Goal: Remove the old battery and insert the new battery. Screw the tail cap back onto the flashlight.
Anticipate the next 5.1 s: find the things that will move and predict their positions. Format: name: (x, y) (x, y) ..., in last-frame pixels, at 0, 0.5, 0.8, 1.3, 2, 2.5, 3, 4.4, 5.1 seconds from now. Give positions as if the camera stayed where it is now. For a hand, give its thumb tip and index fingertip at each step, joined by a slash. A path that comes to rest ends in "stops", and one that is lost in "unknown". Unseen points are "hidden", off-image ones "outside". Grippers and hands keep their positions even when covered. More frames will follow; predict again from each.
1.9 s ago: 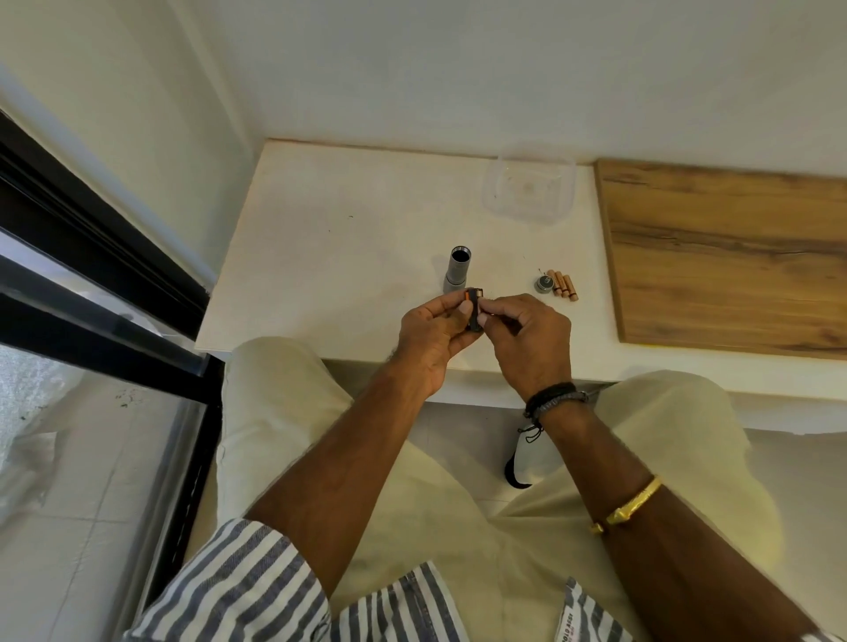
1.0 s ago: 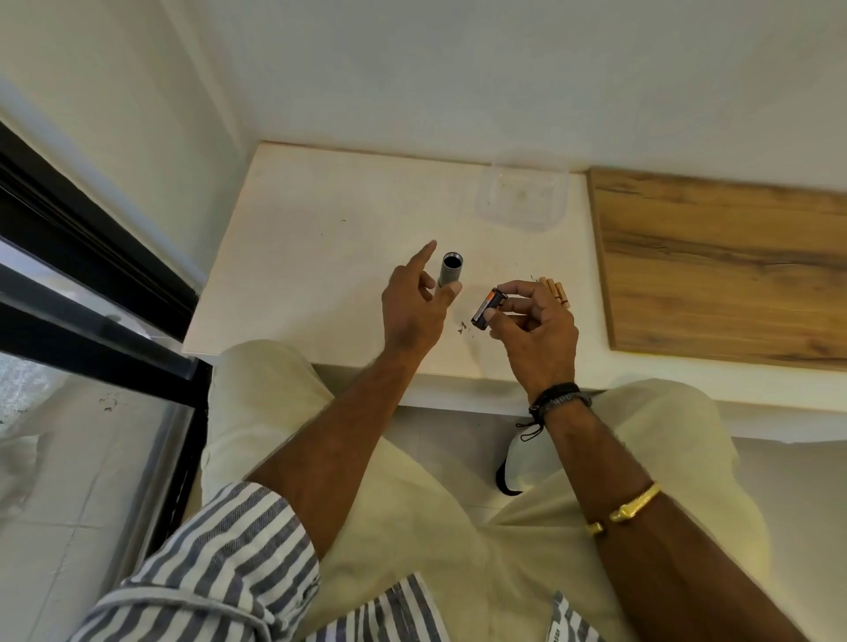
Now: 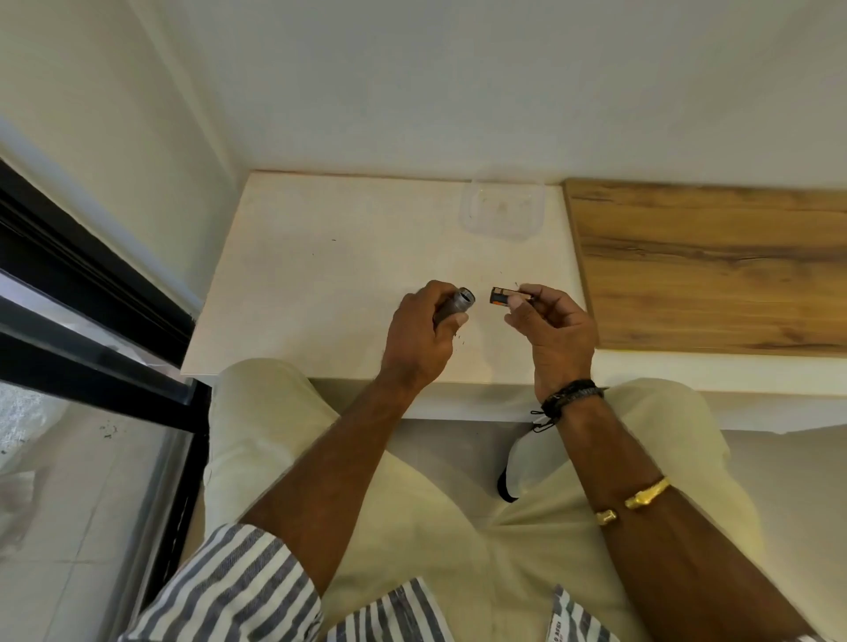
silver flashlight body: (447, 308) (462, 320) (464, 319) (461, 317) (459, 319) (454, 319) (455, 320) (460, 324) (460, 326)
black battery holder with batteries: (511, 298) (498, 311) (489, 311) hidden hidden hidden hidden hidden hidden
silver flashlight tail cap: (521, 294) (521, 294) (521, 294) (521, 296) (519, 297) (501, 303) (484, 316) (484, 319) (482, 324)
left hand: (462, 311)/(455, 292) (472, 327)/(471, 307) (474, 325)/(471, 305) (469, 324)/(466, 304) (466, 326)/(463, 305) (460, 327)/(458, 307) (458, 327)/(458, 309) (463, 329)/(464, 311) (461, 332)/(463, 315)
right hand: (511, 302)/(522, 289) (506, 300)/(522, 298) (496, 303)/(501, 301) (536, 294)/(535, 286) (514, 302)/(519, 288) (497, 310)/(495, 286) (483, 329)/(484, 304) (485, 326)/(484, 308) (483, 319)/(483, 316)

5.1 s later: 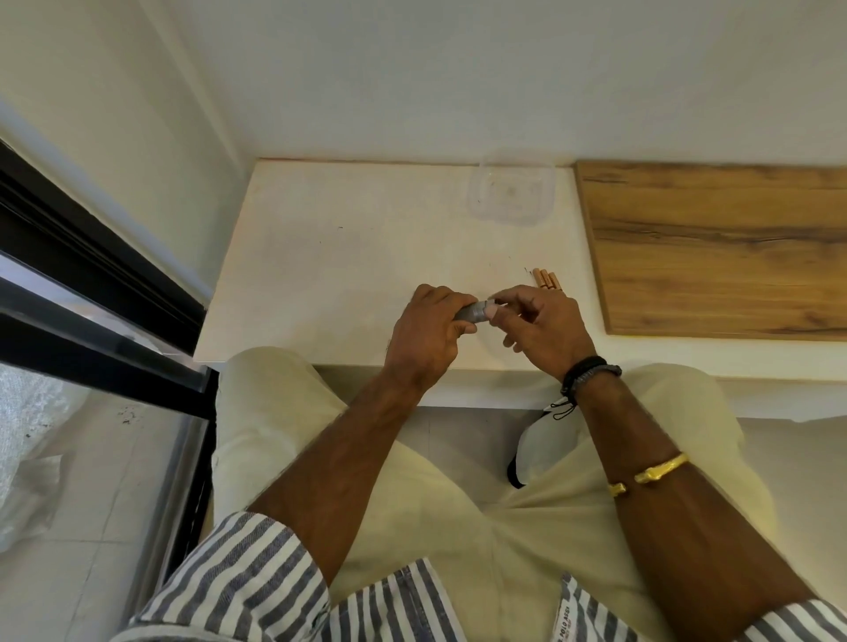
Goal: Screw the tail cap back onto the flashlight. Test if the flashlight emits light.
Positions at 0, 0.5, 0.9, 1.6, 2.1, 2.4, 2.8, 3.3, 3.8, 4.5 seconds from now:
silver flashlight body: (467, 312) (465, 312) (474, 320) (475, 321) (471, 317) (476, 318) (471, 316) (473, 318) (474, 315) (527, 313)
silver flashlight tail cap: (490, 310) (488, 308) (498, 318) (499, 318) (495, 314) (499, 315) (493, 312) (493, 312) (496, 307) (562, 295)
left hand: (469, 318)/(471, 301) (469, 319)/(468, 301) (478, 325)/(478, 307) (479, 324)/(479, 307) (475, 322)/(475, 304) (480, 323)/(480, 305) (476, 322)/(475, 304) (475, 322)/(478, 307) (483, 320)/(480, 306) (382, 266)/(433, 277)
right hand: (491, 304)/(491, 302) (492, 318)/(493, 295) (499, 296)/(504, 332) (496, 295)/(503, 327) (494, 311)/(493, 310) (499, 290)/(504, 326) (496, 306)/(498, 304) (488, 317)/(493, 302) (490, 308)/(493, 301) (562, 285)/(540, 277)

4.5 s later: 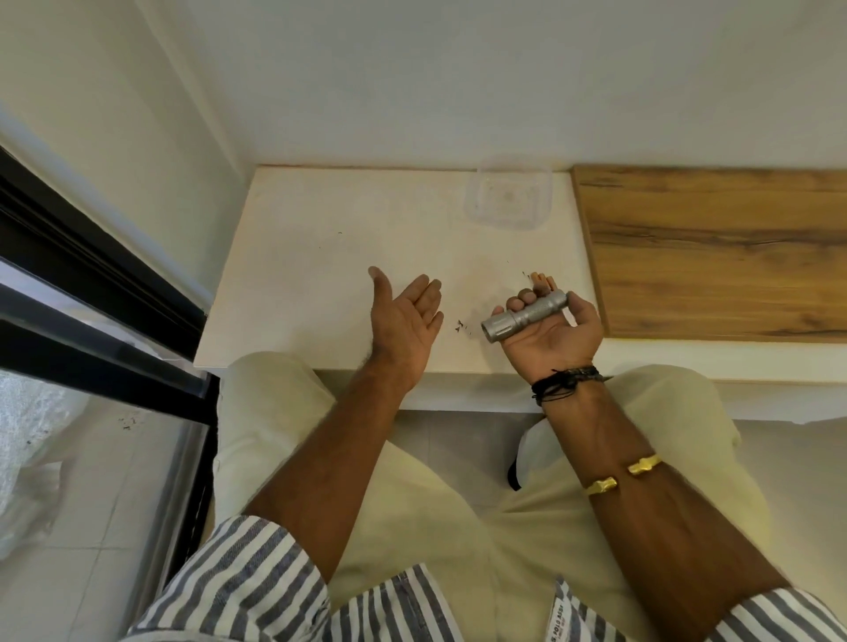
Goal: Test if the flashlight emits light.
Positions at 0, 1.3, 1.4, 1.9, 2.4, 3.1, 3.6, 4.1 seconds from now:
silver flashlight body: (524, 316) (530, 309) (531, 309) (520, 294) (533, 264) (551, 264) (566, 293) (557, 307)
silver flashlight tail cap: (559, 299) (573, 304) (574, 301) (543, 270) (576, 265) (595, 266) (608, 282) (600, 298)
left hand: (379, 272)/(430, 282) (378, 266)/(439, 279) (379, 267)/(439, 279) (359, 270)/(409, 278) (349, 274)/(395, 277) (356, 271)/(408, 276) (372, 270)/(430, 285) (377, 272)/(435, 283)
right hand: (558, 289)/(536, 281) (570, 297)/(559, 291) (572, 295)/(560, 290) (514, 284)/(520, 274) (531, 261)/(552, 243) (556, 261)/(570, 254) (611, 271)/(587, 269) (595, 293)/(578, 289)

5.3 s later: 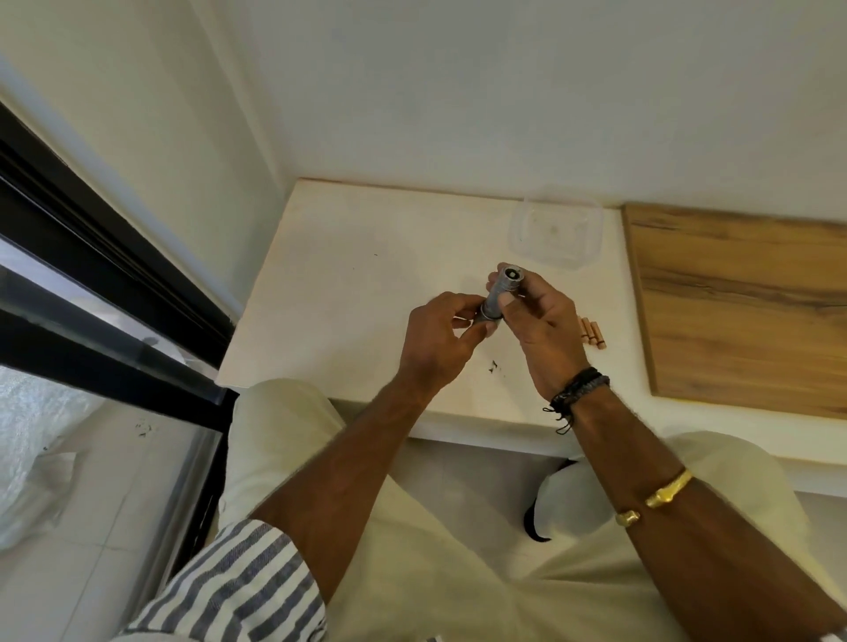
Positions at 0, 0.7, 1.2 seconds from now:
silver flashlight body: (500, 293) (454, 195) (453, 180)
silver flashlight tail cap: (511, 275) (458, 180) (455, 166)
left hand: (491, 321)/(484, 299) (449, 212)/(448, 204) (447, 199)/(452, 191)
right hand: (503, 298)/(498, 270) (455, 199)/(458, 178) (453, 188)/(457, 164)

